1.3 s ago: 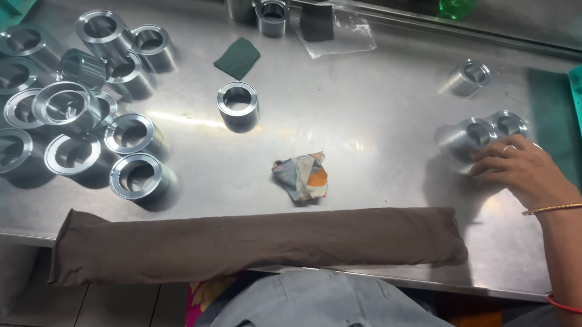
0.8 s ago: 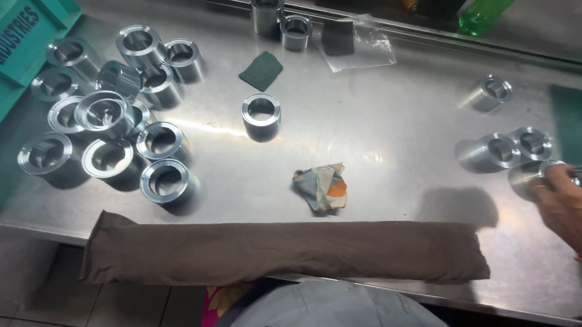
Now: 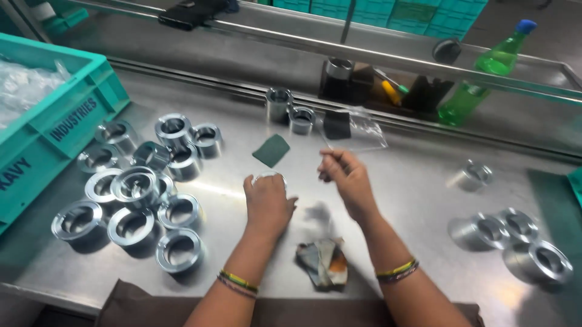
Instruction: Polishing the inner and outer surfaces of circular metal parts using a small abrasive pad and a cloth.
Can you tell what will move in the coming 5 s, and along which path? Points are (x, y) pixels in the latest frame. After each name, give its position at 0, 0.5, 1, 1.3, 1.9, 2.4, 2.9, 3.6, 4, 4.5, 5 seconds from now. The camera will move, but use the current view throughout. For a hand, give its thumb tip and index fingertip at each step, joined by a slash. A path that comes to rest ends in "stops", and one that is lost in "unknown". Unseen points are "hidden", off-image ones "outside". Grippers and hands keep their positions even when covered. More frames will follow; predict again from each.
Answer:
shiny metal ring: (269, 184) (288, 180) (314, 189) (313, 191) (287, 173) (276, 177) (294, 185) (306, 208) (304, 210) (305, 209) (320, 205)
green abrasive pad: (271, 150) (271, 150) (271, 150) (271, 150) (271, 150) (270, 164) (341, 180) (316, 186) (319, 201) (311, 190) (330, 201)
crumpled grey and orange cloth: (323, 263) (323, 263) (323, 263) (323, 263) (343, 232) (341, 256) stops
left hand: (295, 198)/(280, 184) (299, 190)/(293, 179) (311, 208)/(308, 186) (313, 210)/(314, 188) (290, 186)/(279, 175) (284, 191)/(272, 178) (296, 203)/(290, 180) (318, 218)/(314, 192) (310, 217)/(306, 199) (312, 211)/(312, 198) (318, 213)/(317, 201)
right hand: (328, 163)/(323, 155) (322, 180)/(313, 178) (303, 199)/(317, 164) (337, 176)/(323, 184) (338, 228)/(329, 216) (272, 185)/(274, 168) (333, 177)/(341, 171) (309, 179)/(309, 172) (310, 169)/(301, 174) (304, 175)/(302, 169) (312, 171)/(299, 180)

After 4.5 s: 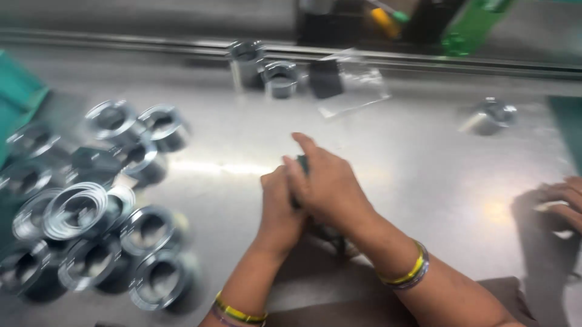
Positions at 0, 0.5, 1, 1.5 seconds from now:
shiny metal ring: (297, 193) (315, 185) (303, 188) (309, 192)
green abrasive pad: (302, 166) (325, 176) (308, 160) (311, 158)
left hand: (307, 195)/(304, 181) (314, 197)/(312, 184) (319, 194)/(313, 178) (322, 197)/(318, 177)
right hand: (291, 154)/(287, 144) (301, 148)/(285, 157) (294, 157)/(302, 137) (297, 151)/(289, 150)

